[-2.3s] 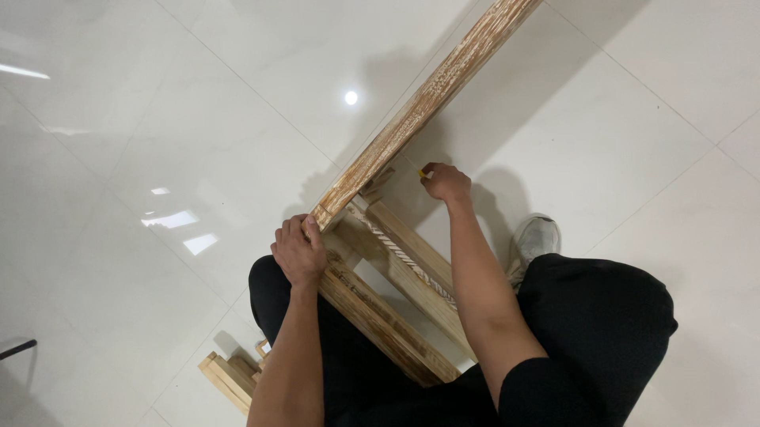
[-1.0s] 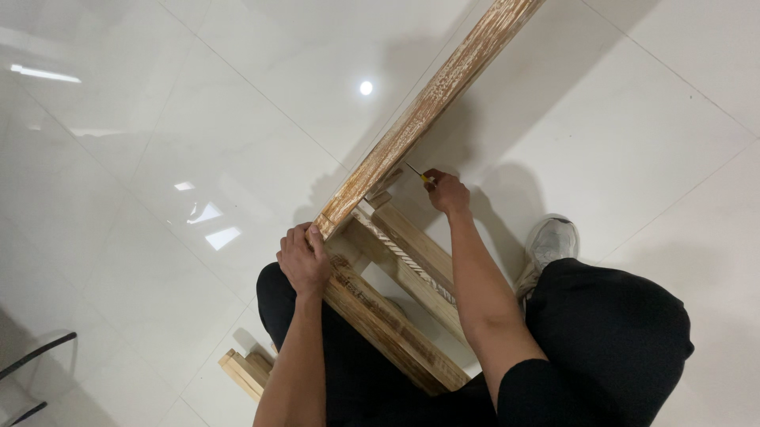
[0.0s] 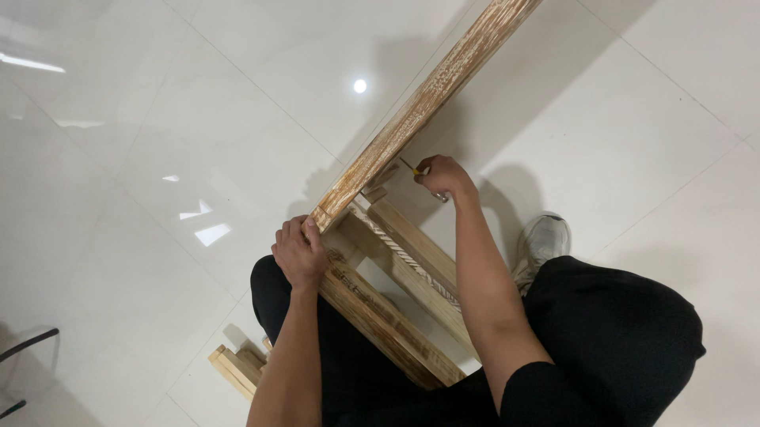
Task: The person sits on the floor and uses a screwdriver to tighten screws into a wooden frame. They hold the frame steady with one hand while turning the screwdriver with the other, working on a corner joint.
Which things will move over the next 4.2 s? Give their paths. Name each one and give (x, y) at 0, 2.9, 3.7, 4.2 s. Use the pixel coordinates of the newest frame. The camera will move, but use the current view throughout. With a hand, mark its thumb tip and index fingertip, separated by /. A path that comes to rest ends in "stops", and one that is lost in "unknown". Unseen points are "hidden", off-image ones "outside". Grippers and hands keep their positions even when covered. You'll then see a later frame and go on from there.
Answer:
left hand: (309, 218)/(311, 223) (328, 266)/(328, 276) (422, 336)/(410, 324) (419, 331)/(406, 316)
right hand: (416, 179)/(418, 173) (427, 173)/(424, 173) (421, 183)/(410, 182) (408, 167)/(404, 161)

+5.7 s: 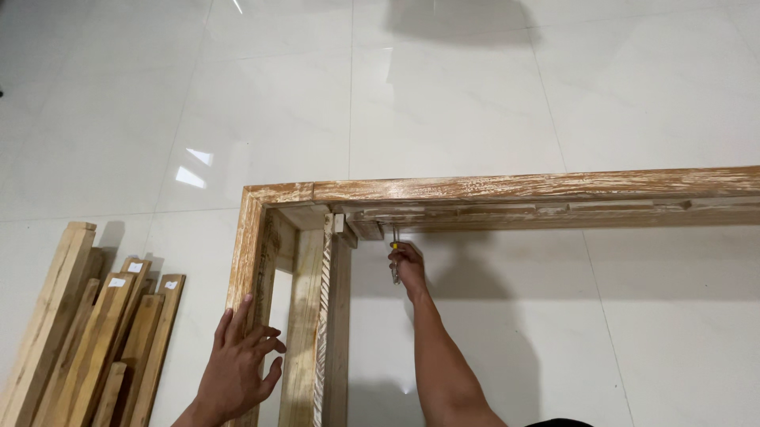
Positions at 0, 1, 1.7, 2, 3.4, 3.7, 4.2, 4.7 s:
left hand: (280, 361)/(284, 351) (276, 365)/(281, 354) (278, 419)/(277, 394) (256, 397)/(255, 363) (275, 348)/(275, 328) (337, 296)/(331, 262) (330, 305)/(320, 268) (330, 304)/(319, 267)

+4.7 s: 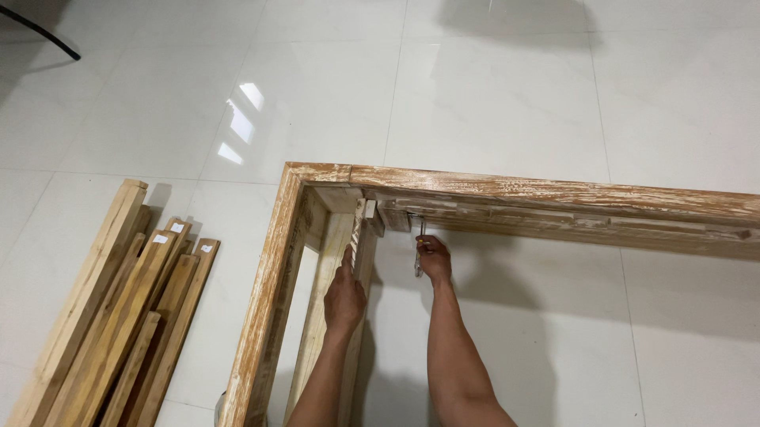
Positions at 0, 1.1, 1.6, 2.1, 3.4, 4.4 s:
right hand: (420, 243)/(416, 238) (419, 235)/(415, 234) (420, 217)/(418, 227) (417, 243)/(420, 245) (426, 239)/(418, 236) (423, 235)/(416, 233)

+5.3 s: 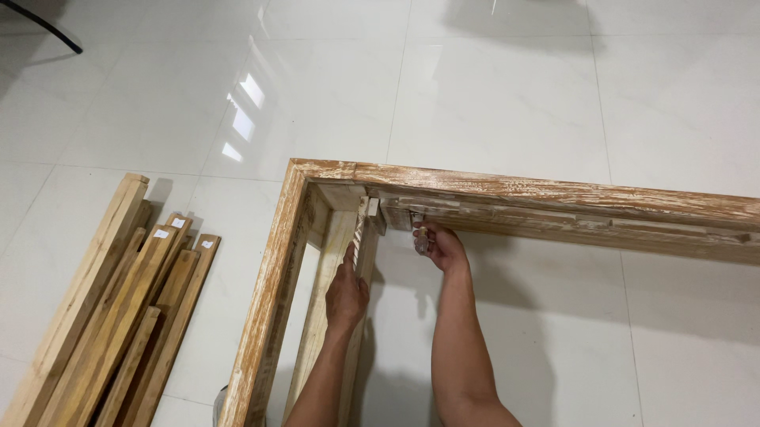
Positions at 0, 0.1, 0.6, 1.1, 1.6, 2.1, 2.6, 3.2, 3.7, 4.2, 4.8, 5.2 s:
screwdriver with clear and yellow handle: (422, 236) (421, 233) (428, 237) (427, 255) (423, 245) (420, 242) (419, 248) (421, 232) (424, 220) (414, 263) (420, 249) (422, 250)
right hand: (421, 223)/(415, 225) (422, 217)/(415, 219) (419, 222)/(415, 226) (424, 245)/(418, 245) (421, 248)/(419, 236) (420, 240)/(418, 230) (416, 239)/(418, 231) (420, 218)/(418, 220) (429, 205)/(423, 209) (406, 252)/(409, 248) (417, 243)/(417, 237) (417, 243)/(418, 236)

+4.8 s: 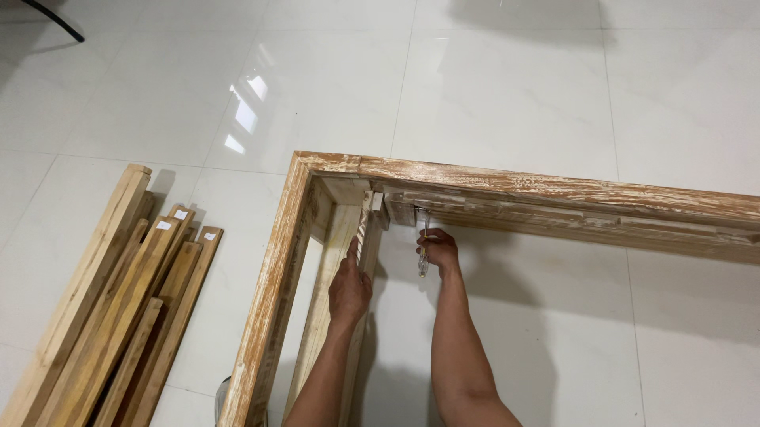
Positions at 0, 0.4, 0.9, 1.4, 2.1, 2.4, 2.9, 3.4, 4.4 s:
screwdriver with clear and yellow handle: (424, 244) (425, 246) (425, 244) (426, 239) (425, 237) (424, 233) (425, 219) (412, 247) (425, 243)
right hand: (420, 239)/(420, 233) (421, 238)/(421, 231) (428, 230)/(427, 232) (417, 239)/(423, 233) (427, 236)/(421, 227) (428, 227)/(421, 221) (430, 210)/(428, 213) (408, 247)/(408, 244) (416, 247)/(422, 240)

